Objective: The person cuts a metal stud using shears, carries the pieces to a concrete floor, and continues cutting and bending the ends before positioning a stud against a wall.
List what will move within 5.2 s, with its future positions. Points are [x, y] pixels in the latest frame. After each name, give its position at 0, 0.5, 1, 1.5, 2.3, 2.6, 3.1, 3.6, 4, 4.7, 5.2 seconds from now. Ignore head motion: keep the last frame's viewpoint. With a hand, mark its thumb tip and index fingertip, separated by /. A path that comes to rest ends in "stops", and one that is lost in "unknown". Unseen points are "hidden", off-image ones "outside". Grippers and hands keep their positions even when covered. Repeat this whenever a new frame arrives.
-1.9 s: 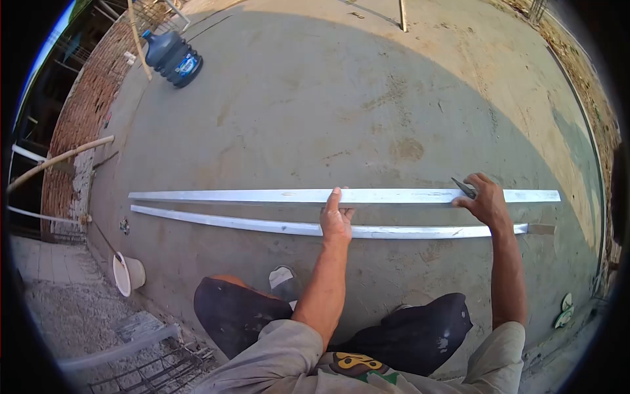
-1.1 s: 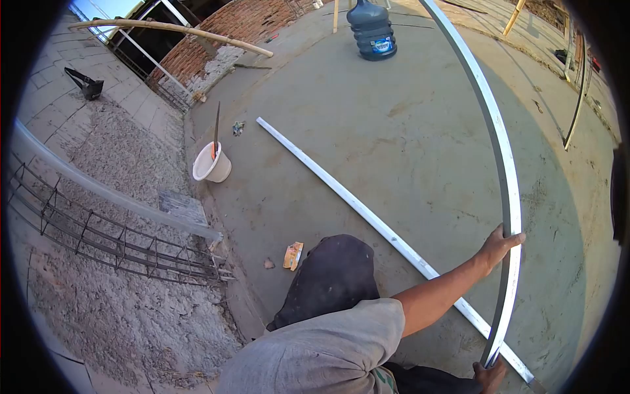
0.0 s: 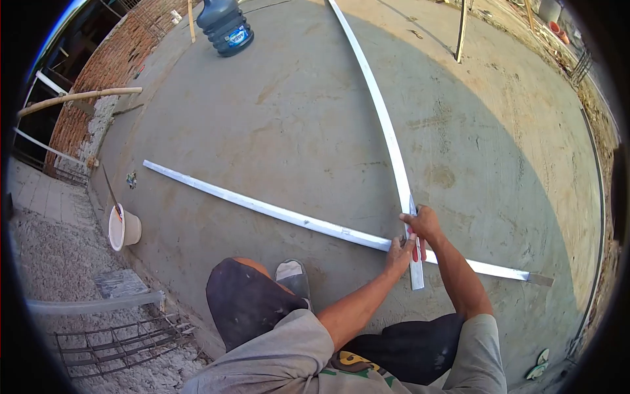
silver metal stud: [390, 138] [415, 198] [423, 203] [423, 196] [423, 196] [423, 196] [423, 193] [413, 191] stops
red-handled shears: [414, 229] [466, 268] [444, 290] [441, 301] [446, 302] [438, 303] [423, 307] [419, 304] stops
left hand: [413, 236]/[403, 237] [421, 265]/[410, 269] [425, 289]/[414, 291] [432, 313]/[424, 314] [431, 304]/[427, 309] [421, 311]/[416, 309] [422, 277]/[420, 271] [412, 257]/[419, 268] stops
right hand: [403, 217]/[414, 217] [464, 261]/[464, 255] [438, 289]/[437, 284] [439, 300]/[434, 298] [440, 304]/[435, 301] [431, 314]/[428, 310] [417, 321]/[418, 315] [413, 314]/[412, 311] [412, 315]/[415, 308] [409, 314]/[414, 306] [411, 312]/[416, 302]

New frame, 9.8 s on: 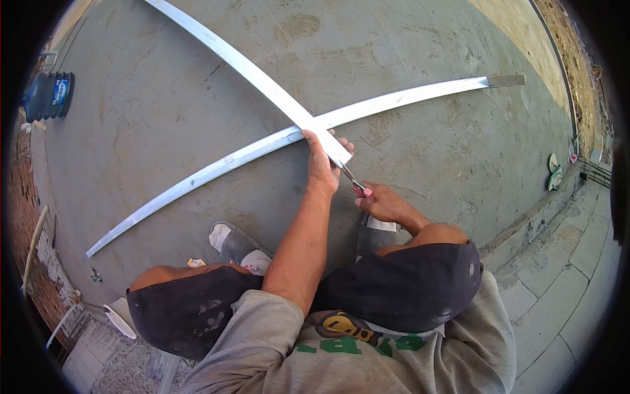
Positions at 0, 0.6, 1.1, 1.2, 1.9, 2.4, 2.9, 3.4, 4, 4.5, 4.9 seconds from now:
silver metal stud: [255, 77] [259, 78] [263, 81] [263, 83] [271, 87] [270, 85] [266, 85] [268, 87] [265, 87] stops
right hand: [359, 202]/[364, 196] [358, 194]/[364, 184] [356, 195]/[362, 183] [355, 195]/[361, 184] [358, 195]/[363, 189] [359, 193]/[364, 190] [358, 197]/[364, 191] [355, 192]/[359, 187] [352, 191]/[359, 194] [355, 193]/[363, 193] [368, 208]/[372, 206]

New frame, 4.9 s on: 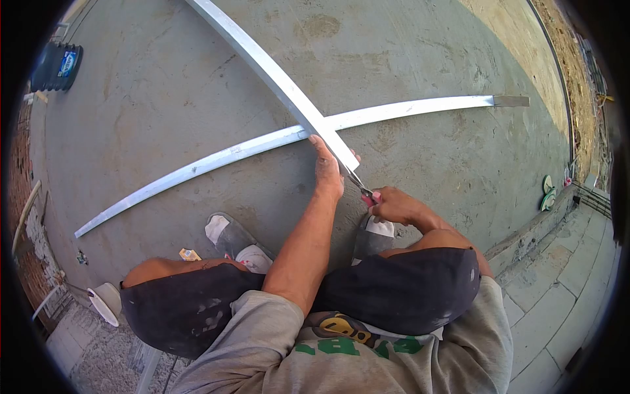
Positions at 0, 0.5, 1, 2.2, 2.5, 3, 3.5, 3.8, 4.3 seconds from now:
silver metal stud: [280, 83] [264, 80] [263, 81] [264, 81] [266, 82] stops
left hand: [309, 135]/[337, 139] [293, 140]/[322, 138] [292, 140]/[328, 143] [290, 140]/[329, 142] [291, 139]/[323, 138] [291, 141]/[325, 141] [291, 140]/[322, 138] [291, 140]/[326, 140] [291, 139]/[321, 138]
right hand: [371, 211]/[375, 210] [370, 204]/[375, 206] [376, 209]/[382, 215] [356, 195]/[361, 193] [354, 200]/[362, 202] [352, 198]/[356, 200] [354, 195]/[364, 205] stops

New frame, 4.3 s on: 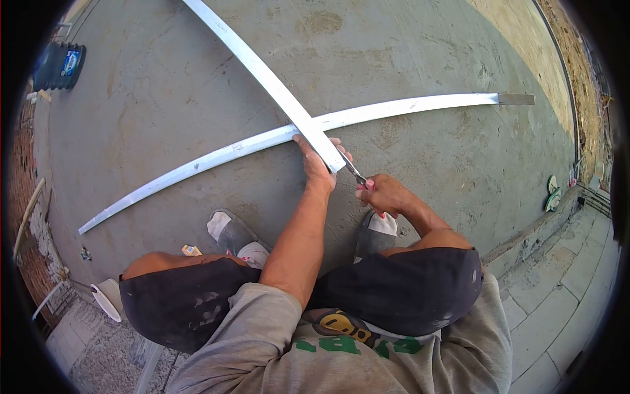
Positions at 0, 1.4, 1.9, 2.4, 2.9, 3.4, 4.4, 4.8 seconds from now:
right hand: [358, 195]/[371, 200] [355, 189]/[366, 197] [361, 192]/[366, 194] [372, 199]/[371, 194] [368, 192]/[373, 192] [363, 193]/[370, 195] [369, 188]/[364, 184] [367, 192]/[364, 188]

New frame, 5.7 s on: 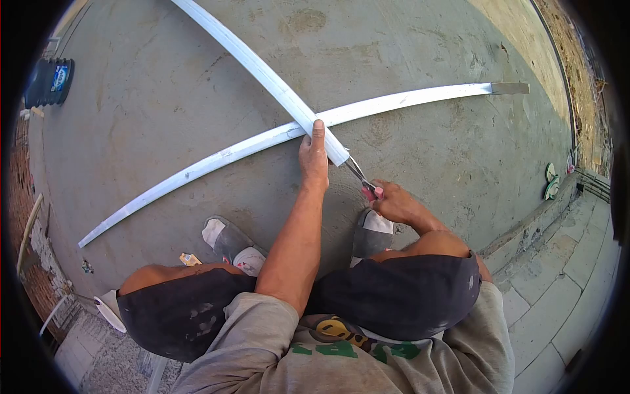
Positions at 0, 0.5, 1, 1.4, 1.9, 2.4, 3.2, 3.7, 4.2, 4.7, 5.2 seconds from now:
silver metal stud: [269, 79] [278, 76] stops
red-handled shears: [367, 184] [368, 178] [366, 171] [369, 168] [369, 165] [372, 165] [371, 165] [371, 166] [370, 166] [371, 166] [373, 182]
left hand: [317, 124]/[321, 132] [314, 121]/[337, 126] [324, 123]/[333, 131] [332, 123]/[332, 129] [335, 125]/[337, 130] stops
right hand: [374, 204]/[371, 193] [373, 186]/[374, 177] [364, 184]/[370, 174] [367, 185]/[374, 182] [368, 181]/[369, 175] [370, 182]/[372, 183] [370, 181]/[375, 188] [368, 179]/[377, 189] [365, 178]/[377, 190] [367, 177]/[379, 184] [373, 202]/[379, 197]

